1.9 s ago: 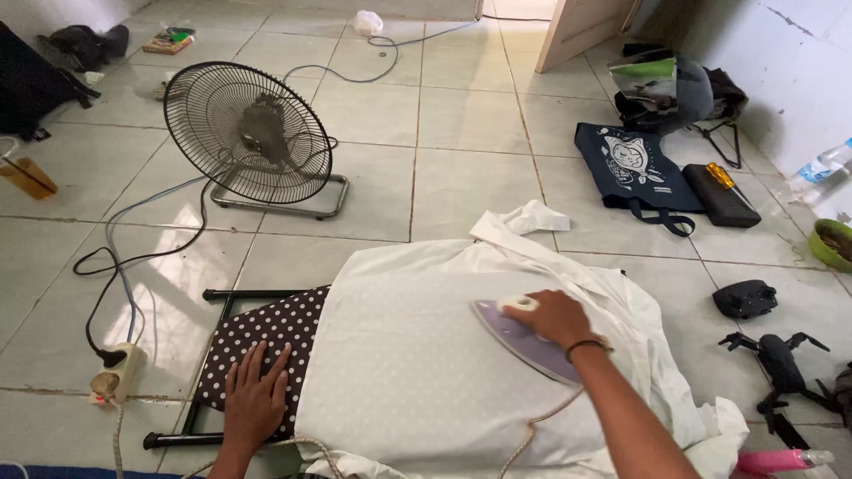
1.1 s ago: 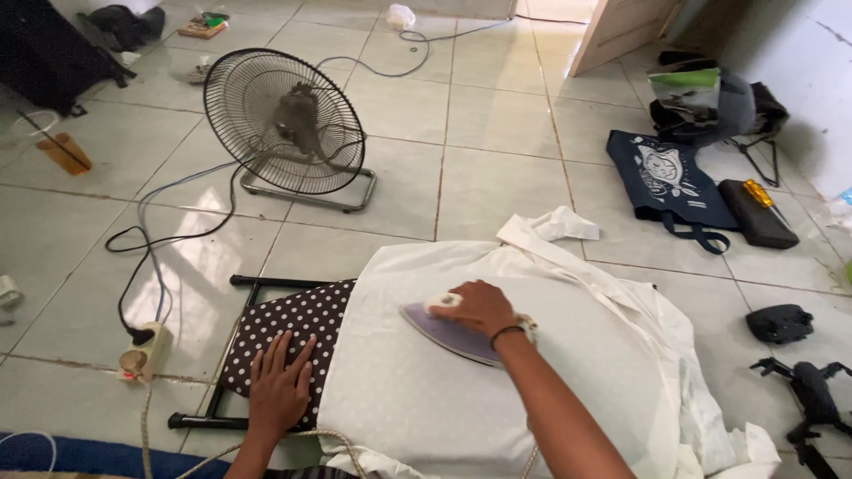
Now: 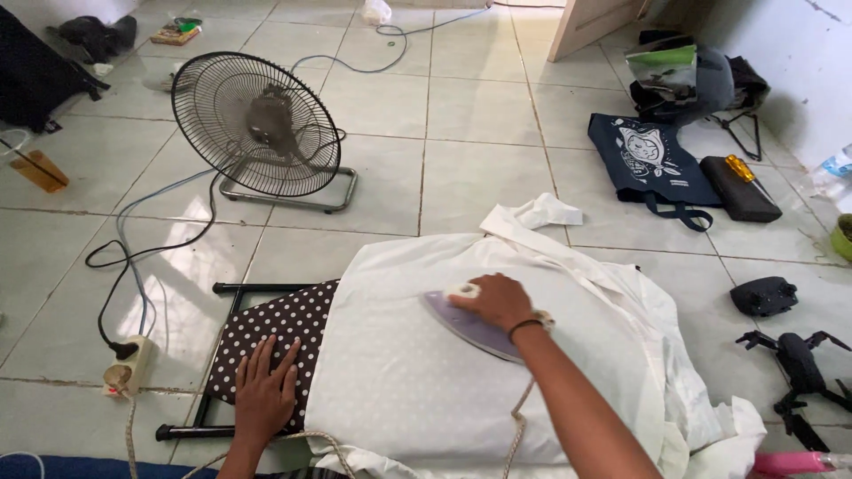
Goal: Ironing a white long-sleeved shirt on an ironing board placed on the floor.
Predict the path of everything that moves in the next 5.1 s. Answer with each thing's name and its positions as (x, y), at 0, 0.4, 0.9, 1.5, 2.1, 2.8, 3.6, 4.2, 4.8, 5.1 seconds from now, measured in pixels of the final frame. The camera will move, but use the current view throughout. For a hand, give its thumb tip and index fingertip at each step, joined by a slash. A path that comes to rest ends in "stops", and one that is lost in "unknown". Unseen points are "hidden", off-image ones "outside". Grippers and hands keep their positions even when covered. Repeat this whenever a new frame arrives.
purple and white iron: (479, 325) (518, 339) (465, 340) (383, 309) (418, 301) (530, 308) (574, 349) (452, 342) (389, 354) (389, 354)
left hand: (292, 370)/(296, 342) (292, 368)/(296, 340) (295, 367)/(299, 338) (299, 366)/(301, 338) (298, 366)/(302, 338) (296, 368)/(300, 339) (294, 366)/(298, 339) (296, 365)/(300, 337) (297, 353)/(293, 336) (389, 321)/(382, 335)
right hand: (450, 302)/(471, 289) (493, 316)/(512, 303) (447, 325)/(442, 315) (351, 291)/(379, 280) (389, 274)/(411, 270) (510, 272)/(537, 275) (559, 309)/(584, 325) (435, 302)/(460, 309) (429, 299)/(446, 303) (523, 386)/(535, 355)

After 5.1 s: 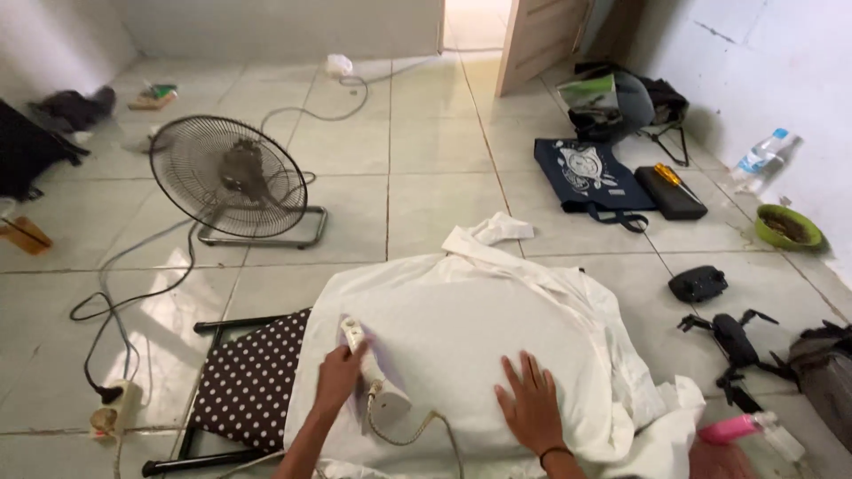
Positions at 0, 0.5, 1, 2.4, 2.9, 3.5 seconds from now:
purple and white iron: (367, 373) (316, 359) (246, 332) (248, 353) (245, 358) (245, 365)
left hand: (364, 340)/(360, 355) (306, 328)/(302, 343) (239, 345)/(238, 362) (259, 388)/(251, 383) (255, 392)/(242, 389) outside/(411, 467)
right hand: (496, 390)/(505, 358) (506, 387)/(515, 355) (505, 387)/(512, 355) (396, 425)/(401, 390) outside (620, 454)/(616, 446)

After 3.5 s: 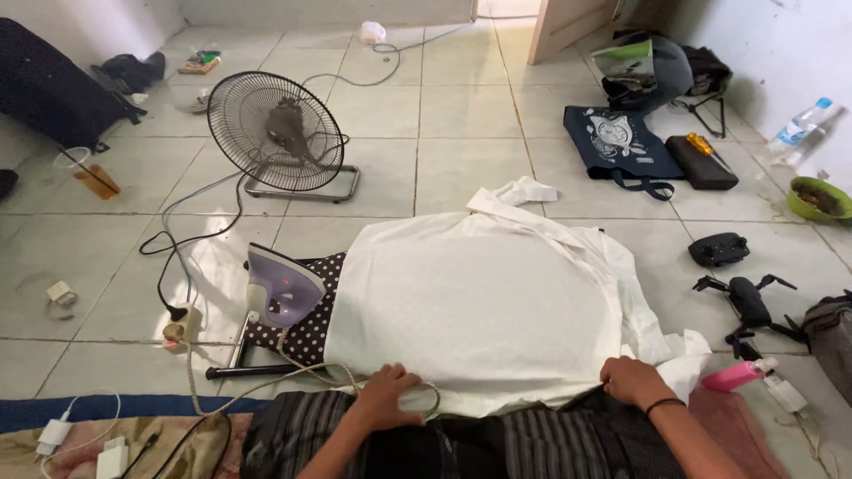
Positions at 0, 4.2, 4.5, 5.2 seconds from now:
white long-sleeved shirt: (493, 309) (524, 190) (489, 273) (485, 284)
left hand: (421, 420)/(421, 381) (331, 161)/(346, 157) (360, 287)/(363, 296) (366, 319)/(367, 325)
right hand: (609, 386)/(606, 380) (781, 202)/(765, 198) (681, 291)/(674, 293) (575, 349)/(575, 308)

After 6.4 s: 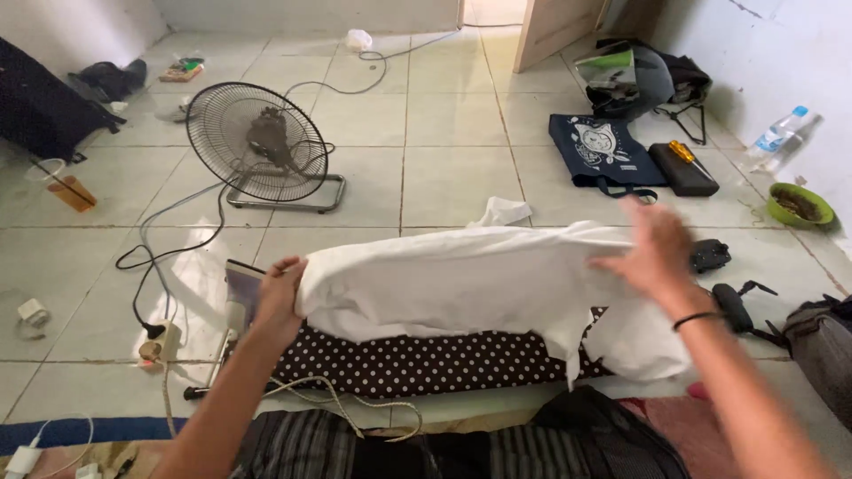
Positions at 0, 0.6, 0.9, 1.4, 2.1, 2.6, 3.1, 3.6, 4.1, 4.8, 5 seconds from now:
white long-sleeved shirt: (479, 282) (473, 314) (476, 309) (476, 325) (465, 309) (470, 318) (477, 105) (453, 273) (457, 293) (464, 288) (466, 290)
left hand: (303, 262)/(301, 262) (389, 393)/(396, 356) (379, 371)/(380, 368) (382, 402)/(376, 360) (358, 294)/(358, 277) (345, 317)/(344, 300) (317, 125)/(319, 115) (327, 342)/(344, 321) (327, 396)/(337, 370) (441, 322)/(436, 302) (383, 267)/(382, 266)
right hand: (589, 263)/(624, 206) (550, 379)/(545, 370) (568, 364)/(561, 353) (580, 399)/(570, 359) (575, 323)/(569, 309) (584, 344)/(597, 332) unknown

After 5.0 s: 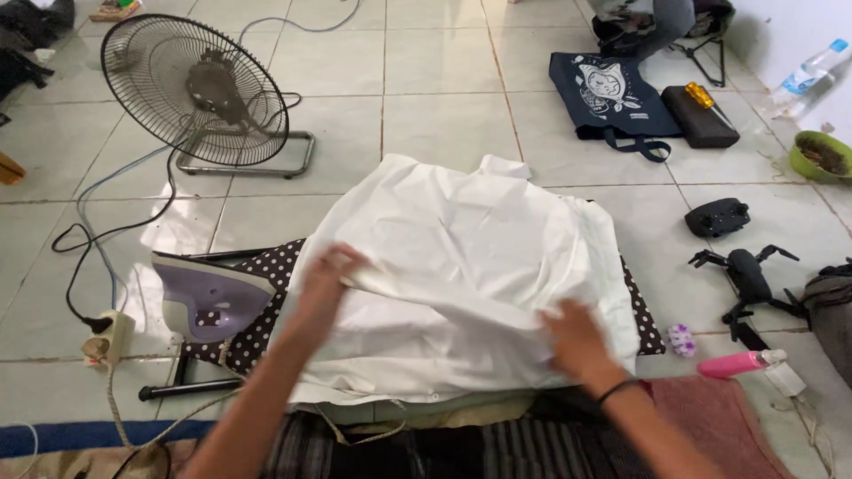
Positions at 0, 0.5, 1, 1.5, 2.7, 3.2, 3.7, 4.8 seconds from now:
white long-sleeved shirt: (459, 282) (442, 284) (432, 290) (434, 296) (409, 300) (423, 285) (440, 52) (452, 270)
left hand: (360, 262)/(359, 260) (314, 339)/(315, 279) (285, 342)/(281, 325) (284, 330)/(281, 320) (401, 410)/(399, 373) (334, 231)/(325, 220) (327, 58)/(310, 9) (358, 369)/(344, 365)
right hand: (539, 371)/(535, 317) (511, 352)/(512, 304) (556, 325)/(555, 319) (630, 323)/(622, 314) (569, 280)/(548, 281) (565, 280)/(570, 276) (659, 37)/(673, 18) (581, 322)/(580, 320)

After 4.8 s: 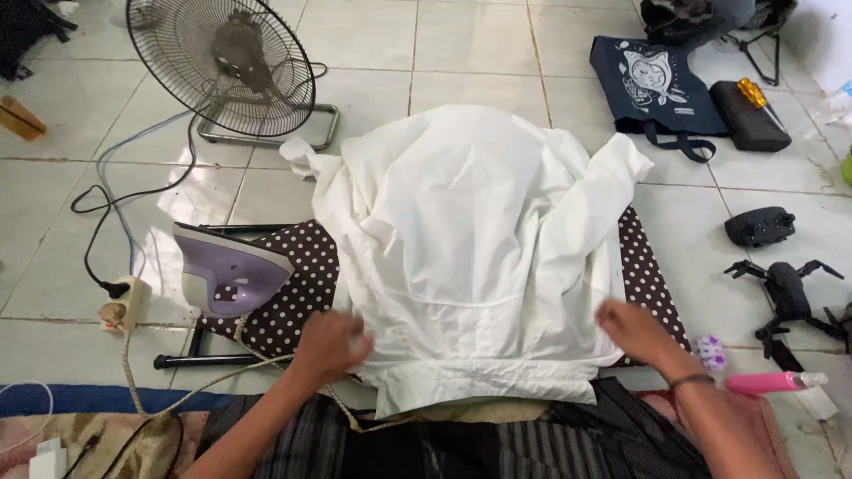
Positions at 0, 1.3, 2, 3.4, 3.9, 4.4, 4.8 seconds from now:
purple and white iron: (229, 273) (229, 273) (229, 273) (388, 304) (433, 308) (500, 301) (475, 298)
white long-sleeved shirt: (473, 259) (468, 244) (472, 236) (477, 219) stops
left hand: (370, 352)/(357, 347) (385, 345)/(382, 333) (362, 344)/(365, 265) (421, 289)/(403, 270) (466, 306)/(440, 284) (529, 302)/(503, 282) (416, 303)/(392, 269)
right hand: (600, 322)/(599, 320) (555, 335)/(543, 323) (541, 333)/(550, 291) (512, 319)/(510, 293) (580, 344)/(584, 327) (569, 335)/(574, 318) (545, 319)/(536, 319)

